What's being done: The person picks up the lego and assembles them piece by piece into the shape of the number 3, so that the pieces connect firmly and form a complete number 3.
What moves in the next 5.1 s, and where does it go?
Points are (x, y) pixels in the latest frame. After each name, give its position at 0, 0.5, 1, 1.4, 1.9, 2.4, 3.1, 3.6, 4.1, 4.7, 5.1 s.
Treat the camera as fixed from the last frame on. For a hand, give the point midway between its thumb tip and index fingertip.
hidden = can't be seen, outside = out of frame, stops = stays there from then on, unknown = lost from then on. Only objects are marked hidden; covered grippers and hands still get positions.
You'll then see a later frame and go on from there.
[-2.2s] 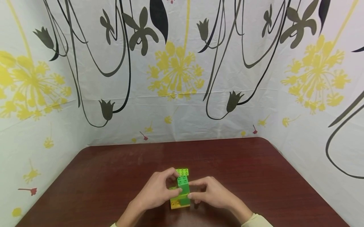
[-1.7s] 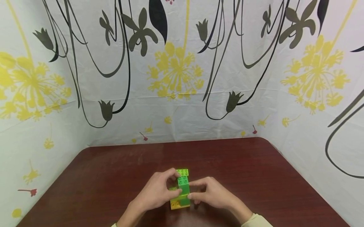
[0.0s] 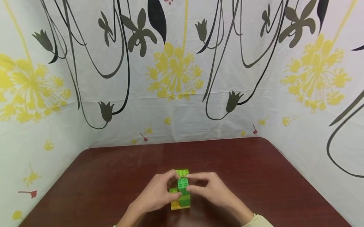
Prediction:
left hand: (185, 189) (184, 189) (185, 190) (185, 190) (186, 190) (186, 190) (186, 190) (177, 177) (177, 174) stops

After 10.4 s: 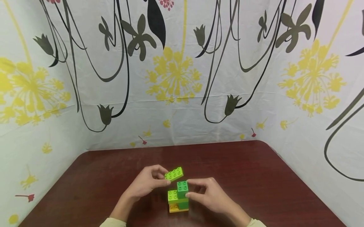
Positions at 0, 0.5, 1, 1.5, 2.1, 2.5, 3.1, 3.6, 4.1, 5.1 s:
flat lime green lego plate: (174, 175) (175, 178) (177, 181) (178, 184) stops
left hand: (173, 178) (173, 182) (174, 185) (176, 188) stops

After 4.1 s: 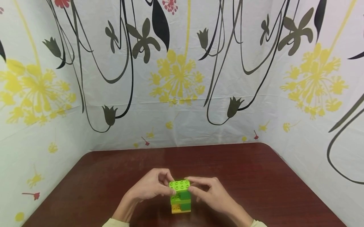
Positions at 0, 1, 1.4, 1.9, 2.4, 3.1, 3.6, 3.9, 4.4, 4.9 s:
green square lego brick: (185, 195) (185, 195) (185, 195) (185, 195) (185, 195) (185, 195) (186, 187) (187, 182) (187, 176) (188, 177)
flat lime green lego plate: (180, 185) (179, 185) (180, 185) (179, 185) (180, 185) (180, 185) (181, 176) (182, 173) (182, 168) (183, 170)
yellow, green and lime lego stack: (181, 204) (181, 204) (181, 204) (181, 204) (181, 204) (181, 204) (182, 201) (182, 198) (185, 194) (186, 195)
left hand: (177, 190) (177, 189) (177, 189) (178, 194) (177, 199) (176, 199) (178, 194) (178, 189) stops
right hand: (191, 183) (191, 184) (191, 184) (191, 184) (191, 184) (191, 195) (192, 190) (194, 186) (195, 181) (196, 182)

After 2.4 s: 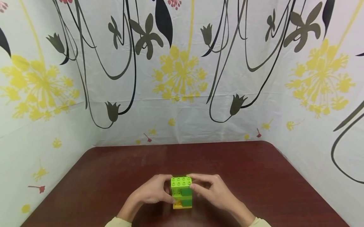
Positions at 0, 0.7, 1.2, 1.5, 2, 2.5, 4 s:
green square lego brick: (187, 192) (187, 191) (188, 184) (189, 179) (189, 173) stops
flat lime green lego plate: (181, 182) (182, 182) (183, 174) (183, 170) (184, 165) (185, 167) (184, 169)
yellow, green and lime lego stack: (183, 201) (182, 201) (183, 198) (184, 195) (186, 191) stops
left hand: (179, 196) (178, 196) (180, 190) (180, 186) stops
right hand: (193, 181) (193, 192) (194, 188) (195, 183) (197, 178) stops

